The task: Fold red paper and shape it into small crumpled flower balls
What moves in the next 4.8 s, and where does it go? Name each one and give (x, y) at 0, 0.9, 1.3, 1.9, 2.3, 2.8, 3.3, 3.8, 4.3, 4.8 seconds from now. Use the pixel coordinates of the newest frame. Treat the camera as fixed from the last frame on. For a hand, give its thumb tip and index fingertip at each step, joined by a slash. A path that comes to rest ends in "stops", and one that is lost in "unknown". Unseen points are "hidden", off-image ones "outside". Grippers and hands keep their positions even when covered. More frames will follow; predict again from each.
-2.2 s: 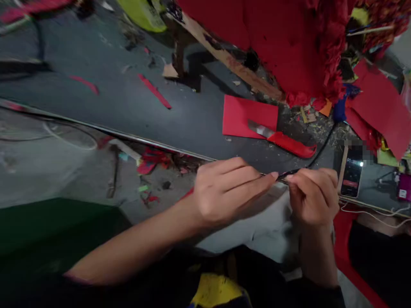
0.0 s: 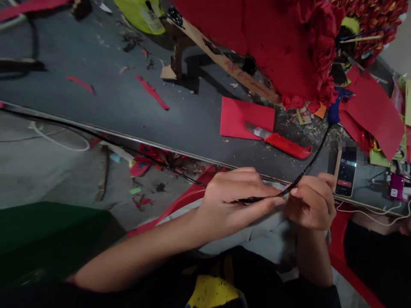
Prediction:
black power cord: (285, 192) (279, 175) (276, 179) (276, 175) (276, 175) (278, 173) (272, 168) stops
left hand: (284, 198)/(281, 203) (271, 179)/(274, 182) (271, 181)/(274, 181) (271, 179)/(272, 179) (270, 180)/(272, 170) (271, 175)/(275, 177) (269, 166)/(267, 171) (270, 168)/(273, 169) (269, 169)/(270, 173) (268, 169)/(270, 172)
right hand: (293, 188)/(287, 194) (297, 181)/(304, 189) (286, 181)/(281, 183) (302, 181)/(297, 184) (285, 176)/(281, 176) (283, 176)/(278, 174) (274, 174)/(273, 169) stops

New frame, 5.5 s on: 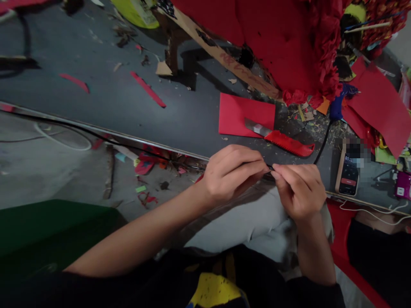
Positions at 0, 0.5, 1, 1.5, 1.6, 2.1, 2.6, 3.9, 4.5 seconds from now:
black power cord: (270, 168) (272, 168) (271, 165) (271, 165) (273, 164) (272, 165) (274, 163) (274, 159) (280, 161)
left hand: (265, 170)/(265, 172) (267, 172)/(267, 172) (267, 167)/(266, 168) (267, 167)/(267, 167) (267, 167)/(268, 166) (265, 164)/(266, 167) (266, 165)/(268, 165) (269, 158)/(267, 161) (257, 153)/(247, 172)
right hand: (275, 172)/(272, 169) (278, 172)/(274, 171) (276, 171)/(275, 170) (279, 170)/(276, 168) (279, 170)/(277, 168) (275, 172)/(273, 167) (280, 169)/(277, 167) (280, 163)/(276, 161) (291, 165)/(285, 163)

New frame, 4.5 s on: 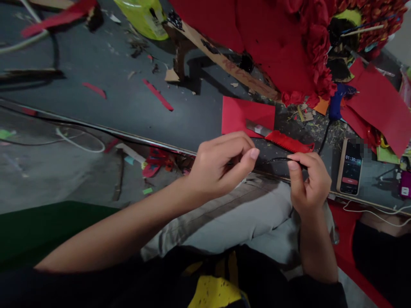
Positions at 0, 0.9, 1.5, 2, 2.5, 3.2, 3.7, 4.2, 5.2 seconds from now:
black power cord: (279, 158) (277, 166) (278, 175) (281, 171) (278, 174) (274, 177) (276, 176) (273, 174) (266, 177)
left hand: (256, 150)/(247, 169) (267, 168)/(273, 169) (271, 171)/(278, 175) (272, 169)/(279, 165) (274, 172)/(274, 181) (271, 173)/(267, 186) (272, 177)/(274, 181) (269, 169)/(266, 176) (264, 177)/(257, 186)
right hand: (290, 163)/(284, 161) (292, 164)/(283, 161) (290, 169)/(280, 178) (284, 179)/(280, 174) (279, 178)/(274, 175) (275, 180)/(270, 179) (277, 180)/(272, 178) (274, 178)/(269, 176) (269, 180)/(265, 179)

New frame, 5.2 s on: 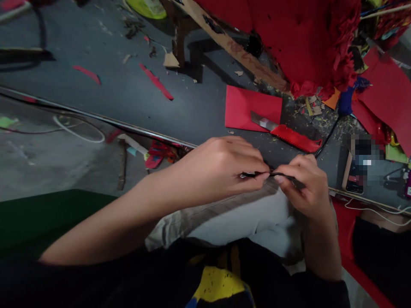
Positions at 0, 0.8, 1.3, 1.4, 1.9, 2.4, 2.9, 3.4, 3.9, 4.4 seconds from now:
left hand: (271, 175)/(263, 183) (271, 178)/(267, 187) (272, 177)/(267, 187) (273, 176)/(270, 187) (268, 170)/(265, 179) (267, 174)/(266, 184) (269, 170)/(264, 180) (263, 173)/(263, 179) (265, 172)/(263, 182) (265, 169)/(272, 180)
right hand: (276, 177)/(271, 176) (279, 180)/(274, 179) (281, 182)/(274, 182) (281, 181)/(275, 181) (278, 178)/(272, 176) (282, 181)/(273, 180) (286, 180)/(274, 176) (280, 177)/(273, 174) (285, 177)/(275, 175) (288, 176)/(277, 176)

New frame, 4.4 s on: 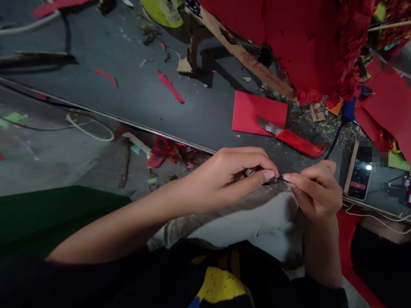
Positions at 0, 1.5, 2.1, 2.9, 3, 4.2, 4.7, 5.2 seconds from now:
black power cord: (279, 179) (283, 178) (283, 178) (281, 177) (281, 178) (287, 185) (285, 186) (285, 176)
left hand: (272, 173)/(277, 183) (277, 186)/(277, 192) (276, 180)/(278, 186) (275, 180)/(278, 186) (275, 182)/(277, 188) (280, 186)/(285, 188) (277, 190)/(280, 192) (279, 177)/(282, 182)
right hand: (292, 180)/(281, 180) (296, 178)/(285, 177) (285, 182)/(281, 173) (284, 182)/(278, 182) (283, 183)/(279, 186) (288, 190)/(286, 199) (287, 190)/(287, 202) (287, 186)/(281, 174)

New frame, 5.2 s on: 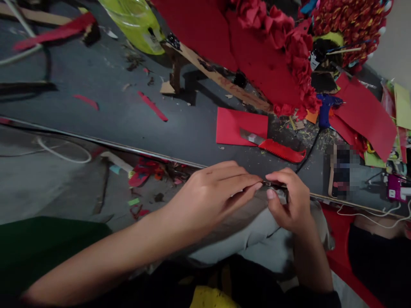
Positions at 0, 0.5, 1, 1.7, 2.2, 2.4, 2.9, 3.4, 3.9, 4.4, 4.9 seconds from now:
black power cord: (266, 183) (264, 183) (265, 180) (278, 182) (285, 183) (283, 180) (279, 179) (278, 184) (280, 186) (285, 190) (286, 190)
left hand: (259, 185)/(263, 189) (257, 188)/(256, 190) (261, 181)/(260, 186) (270, 178)/(270, 179) (277, 181)/(275, 180) (278, 177)/(275, 178) (276, 180)/(277, 179) (272, 186)/(277, 184) (277, 187)/(278, 187) (278, 192)/(280, 192) (280, 189)/(282, 190)
right hand: (269, 193)/(263, 181) (270, 191)/(264, 186) (270, 185)/(265, 185) (293, 174)/(288, 184) (300, 170)/(302, 156) (287, 184)/(282, 181) (280, 182)/(278, 184) (282, 185)/(277, 190) (285, 191)/(278, 195) (287, 192)/(281, 200) (287, 193)/(284, 202)

